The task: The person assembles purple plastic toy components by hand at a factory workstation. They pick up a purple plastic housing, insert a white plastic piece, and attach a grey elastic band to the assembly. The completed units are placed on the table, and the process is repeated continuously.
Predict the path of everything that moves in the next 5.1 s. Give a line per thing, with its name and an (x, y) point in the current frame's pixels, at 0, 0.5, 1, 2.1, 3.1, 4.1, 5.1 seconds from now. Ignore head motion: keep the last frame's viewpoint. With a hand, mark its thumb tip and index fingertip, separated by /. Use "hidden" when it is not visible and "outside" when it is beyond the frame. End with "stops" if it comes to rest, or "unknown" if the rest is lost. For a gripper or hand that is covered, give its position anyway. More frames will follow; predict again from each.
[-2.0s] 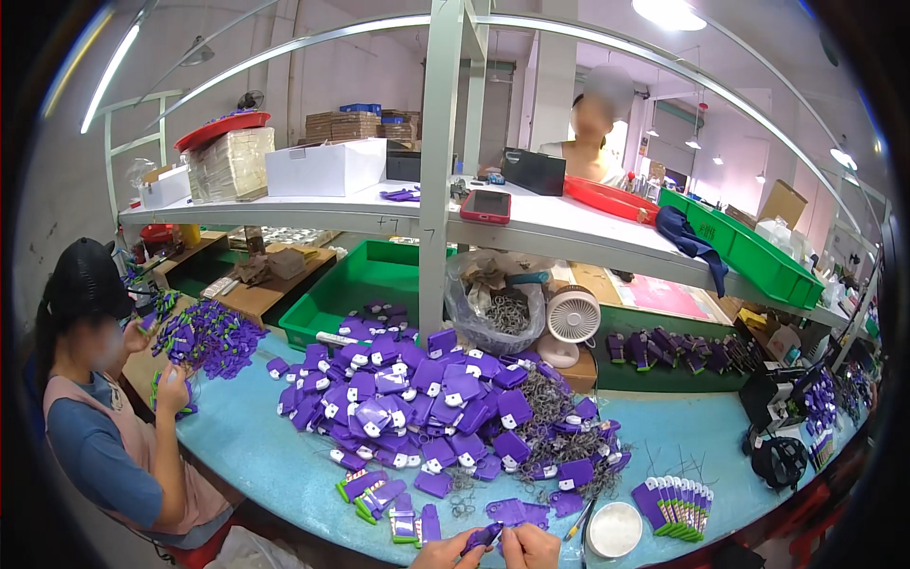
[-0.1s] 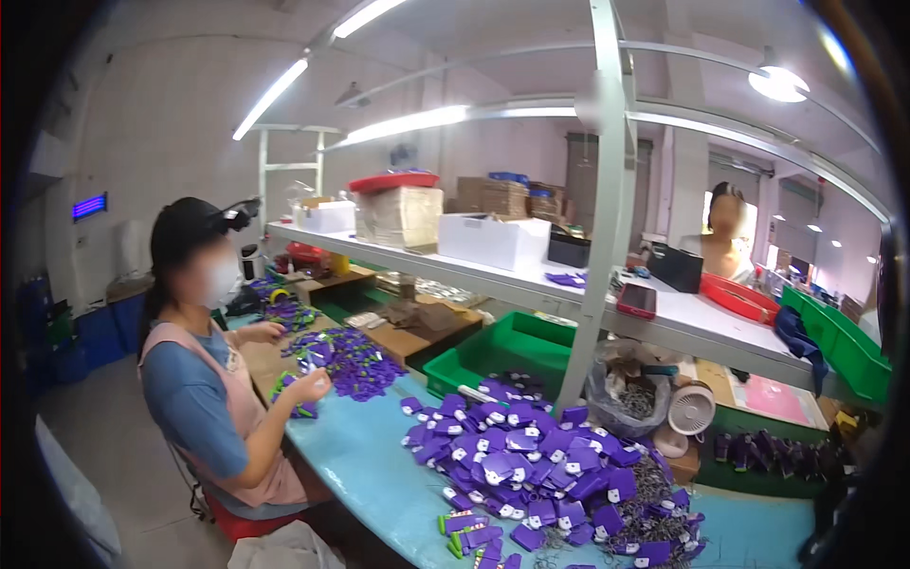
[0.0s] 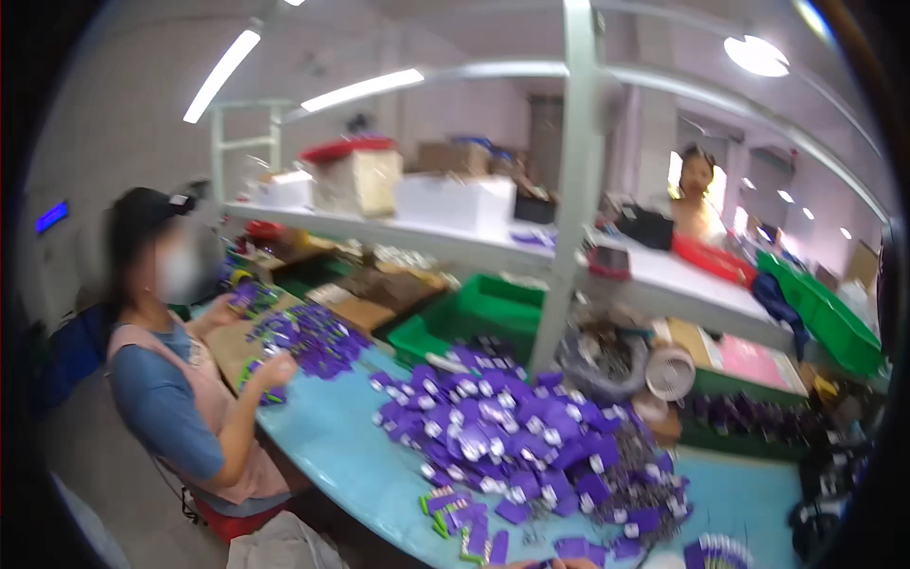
left hand: outside/(541, 568) outside outside outside outside outside outside
right hand: (550, 561)/(553, 564) outside outside outside outside outside outside

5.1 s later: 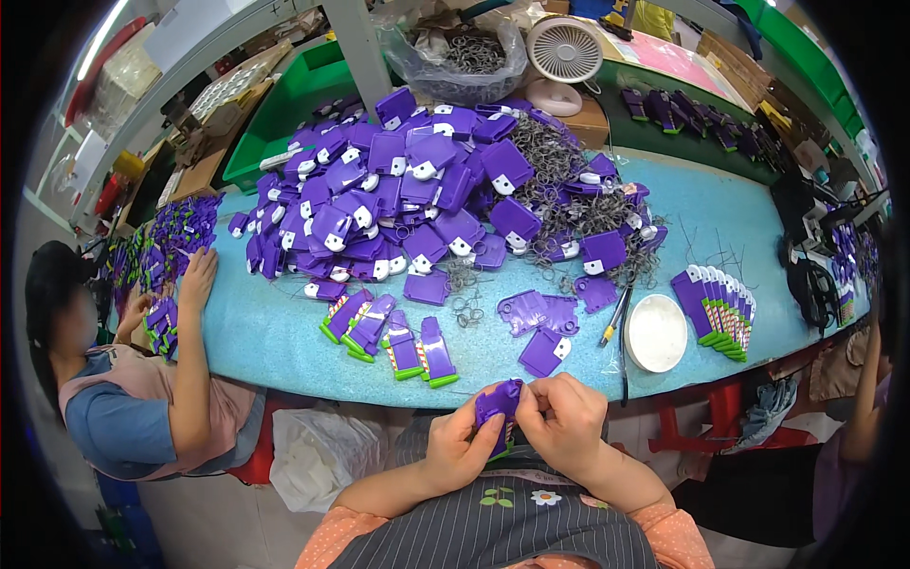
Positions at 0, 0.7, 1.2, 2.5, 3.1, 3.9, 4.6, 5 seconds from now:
purple plastic housing half: (498, 403) (504, 409) (469, 398) (424, 380) (487, 398) (544, 408) (534, 451) (499, 429)
purple striped insert with green end: (498, 440) (487, 441) (478, 443) (451, 425) (498, 440) (533, 452) (518, 486) (499, 479)
purple cover with white corner: (545, 351) (545, 351) (545, 351) (545, 351) (545, 351) (545, 351) (545, 351) (568, 369)
small grey coiled spring: hidden hidden hidden hidden (656, 352) (564, 412) (555, 458) (516, 421)
left hand: (497, 418)/(501, 389) (505, 423)/(506, 390) (476, 412)/(479, 388) (433, 394)/(439, 367) (480, 420)/(496, 398) (537, 433)/(552, 403) (524, 476)/(543, 457) (501, 463)/(514, 425)
right hand: (526, 390)/(534, 395) (529, 394)/(530, 392) (501, 412)/(497, 384) (534, 337)/(535, 330) (668, 360)/(670, 358) (580, 418)/(577, 415) (561, 441)/(559, 422) (569, 378)/(579, 355)

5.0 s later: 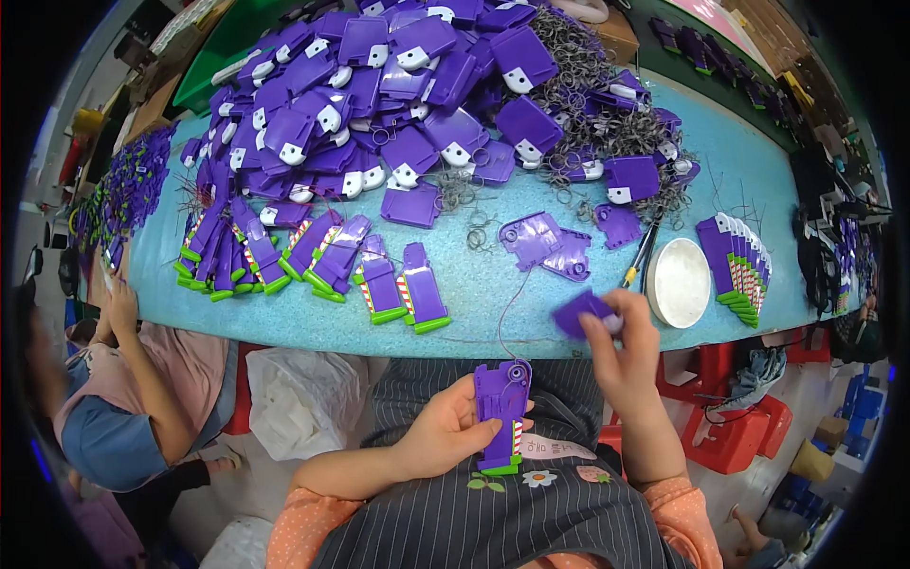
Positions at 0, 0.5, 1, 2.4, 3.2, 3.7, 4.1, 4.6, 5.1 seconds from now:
purple plastic housing half: (502, 390) (523, 407) (537, 411) (542, 402) (721, 234) (709, 233) stops
purple striped insert with green end: (499, 445) (514, 453) (518, 451) hidden hidden (723, 278) stops
purple cover with white corner: (584, 316) (529, 400) (539, 405) (543, 393) (720, 231) (709, 230) stops
purple plastic housing half: (411, 205) (411, 205) (411, 205) (411, 205) (460, 325) (500, 359) (378, 303) (444, 301) (469, 344)
purple cover with white corner: hidden hidden hidden hidden (465, 318) (516, 364) (565, 296) stops
purple striped insert with green end: (422, 289) (422, 289) (422, 289) (422, 289) (422, 289) (422, 289) (428, 291) (457, 362) (459, 395)
left hand: (501, 425)/(515, 378) (523, 438)/(538, 395) (528, 426)/(534, 401) (532, 408)/(533, 382) (449, 358)/(451, 290) (484, 385)/(488, 343) (370, 308)/(389, 292) (429, 308)/(456, 284) (471, 359)/(488, 338)
right hand: (583, 326)/(597, 300) (538, 400)/(529, 374) (556, 400)/(563, 385) (540, 408)/(542, 392) (675, 270)/(716, 237) (508, 391)/(536, 329) (461, 349)/(438, 297) (500, 401)/(483, 373) (541, 331)/(536, 310)

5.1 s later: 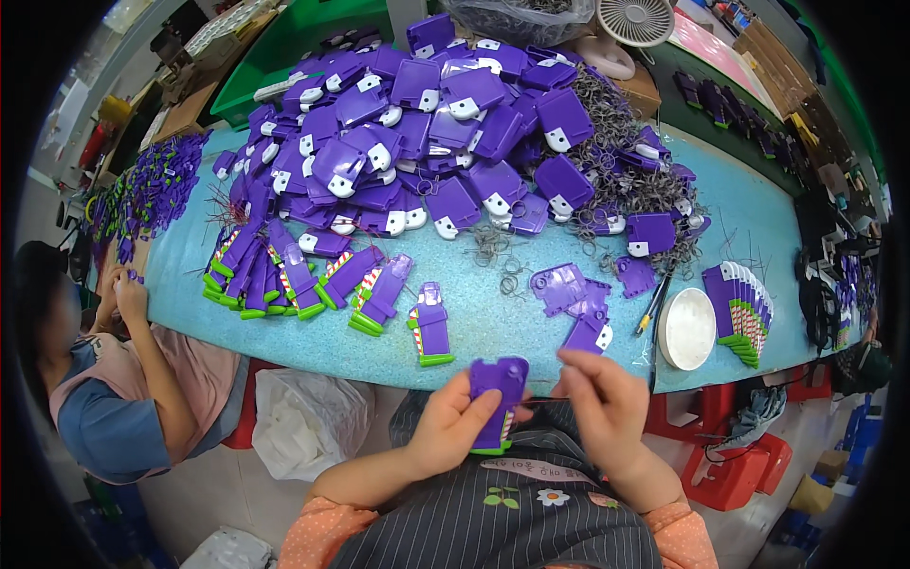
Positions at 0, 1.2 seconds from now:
purple plastic housing half: (498, 381) (523, 403)
purple striped insert with green end: (492, 427) (525, 443)
left hand: (498, 395)/(513, 377) (516, 422)/(535, 395)
right hand: (566, 372)/(562, 353) (558, 393)/(563, 401)

